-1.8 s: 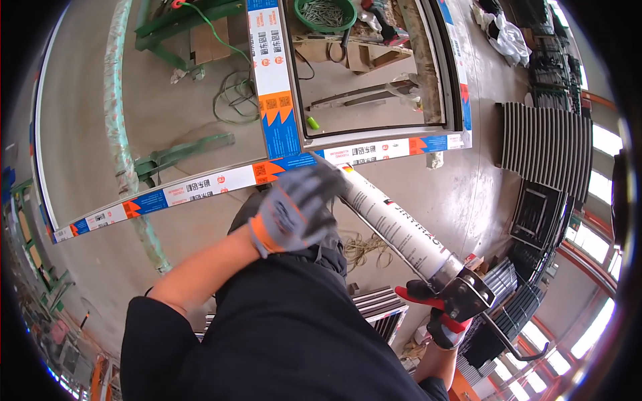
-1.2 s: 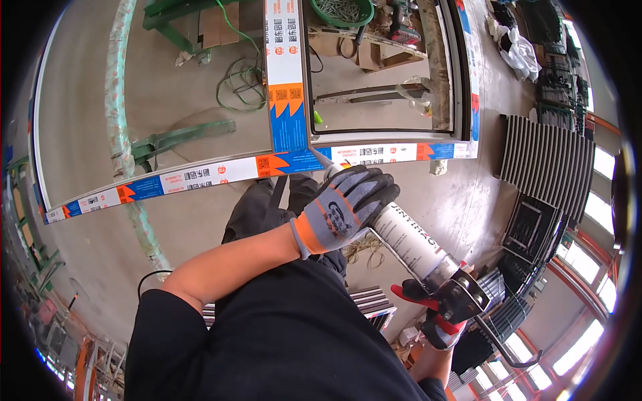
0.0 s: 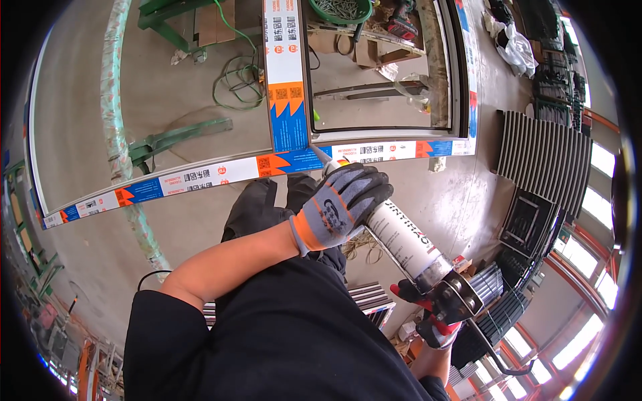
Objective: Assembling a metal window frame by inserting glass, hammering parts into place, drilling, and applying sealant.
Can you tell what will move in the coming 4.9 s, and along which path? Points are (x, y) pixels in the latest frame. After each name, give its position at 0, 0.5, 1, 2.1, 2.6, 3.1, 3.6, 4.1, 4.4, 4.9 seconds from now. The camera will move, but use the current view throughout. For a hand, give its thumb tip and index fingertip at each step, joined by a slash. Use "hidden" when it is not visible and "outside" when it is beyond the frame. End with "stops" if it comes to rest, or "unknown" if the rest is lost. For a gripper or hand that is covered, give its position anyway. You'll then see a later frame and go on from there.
caulking gun with white sealant tube: (411, 246) (410, 249) (410, 248) (410, 222) (409, 187) (404, 132) (398, 57) outside outside outside
left hand: (369, 213)/(389, 192) (369, 216)/(391, 195) (367, 213)/(388, 193) (366, 185)/(387, 158) (359, 154)/(374, 118) (224, 155)/(217, 127) (191, 158)/(180, 139) (191, 161)/(183, 142) (192, 163)/(184, 144) (194, 166)/(186, 147)
right hand: (448, 307)/(454, 285) (447, 315)/(452, 288) (457, 311)/(455, 283) (416, 306)/(431, 254) (416, 281)/(437, 232) (419, 232)/(440, 182) (421, 153)/(421, 122) (413, 62)/(405, 42) (401, 12)/outside outside

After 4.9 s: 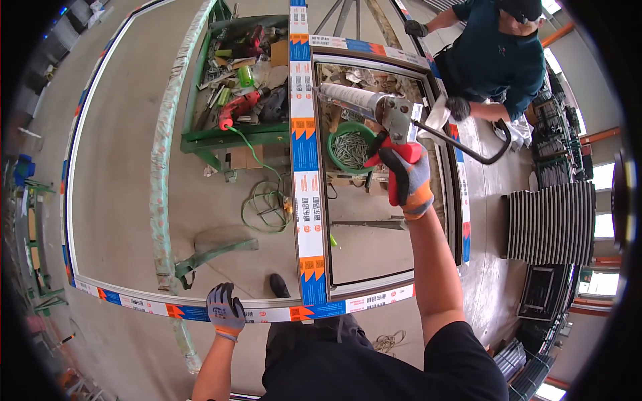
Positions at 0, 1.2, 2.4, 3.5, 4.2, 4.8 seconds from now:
caulking gun with white sealant tube: (376, 107) (354, 40) (409, 251) (284, 201) hidden hidden
right hand: (383, 147)/(380, 149) (357, 62)/(355, 62) (408, 273)/(407, 273) (301, 166)/(302, 170) (312, 191)/(315, 189) (392, 238)/(389, 232)

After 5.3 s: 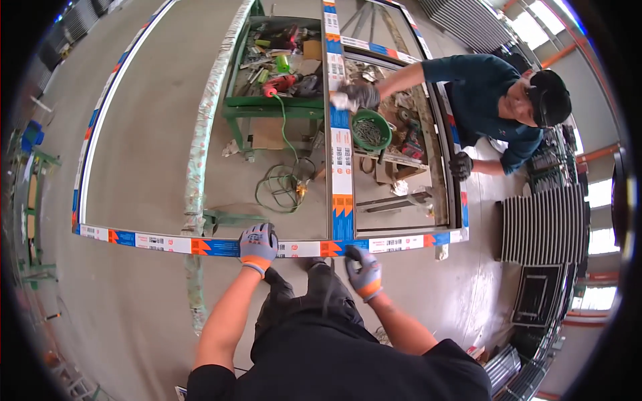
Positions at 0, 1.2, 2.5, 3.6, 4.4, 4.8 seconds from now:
black corded drill: (309, 86) (311, 80) (278, 133) (388, 383) (465, 345) (477, 320)
left hand: (272, 235)/(267, 226) (218, 235)/(216, 230) (223, 229)/(216, 221) (369, 398)/(384, 351) (459, 360)/(467, 335) (475, 337)/(483, 311)
right hand: (349, 260)/(350, 249) (305, 94)/(310, 84) (294, 197)/(309, 161) (360, 396)/(367, 376) (443, 375)/(439, 345) (465, 340)/(463, 319)

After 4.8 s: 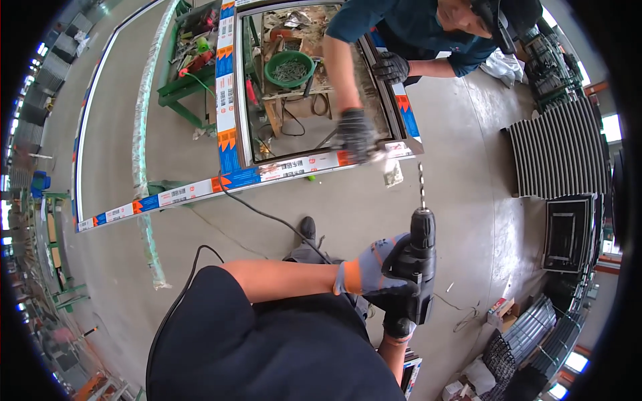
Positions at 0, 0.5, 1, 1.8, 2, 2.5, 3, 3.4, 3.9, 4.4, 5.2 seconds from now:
black corded drill: (419, 263) (415, 230) (389, 237) (322, 218) (316, 219) (301, 220) (298, 215) (300, 216) (304, 213) (330, 202) (489, 209)
left hand: (412, 292)/(427, 247) (418, 254)/(415, 212) (405, 255)/(382, 220) (326, 229)/(314, 199) (316, 226)/(307, 199) (303, 225)/(289, 198) (296, 221)/(287, 194) (293, 220)/(289, 195) (296, 215)/(293, 190) (322, 200)/(316, 175) (449, 228)/(449, 198)
right hand: (406, 295)/(414, 262) (415, 275)/(411, 240) (417, 273)/(399, 228) (356, 256)/(344, 210) (348, 256)/(339, 209) (336, 255)/(324, 209) unknown

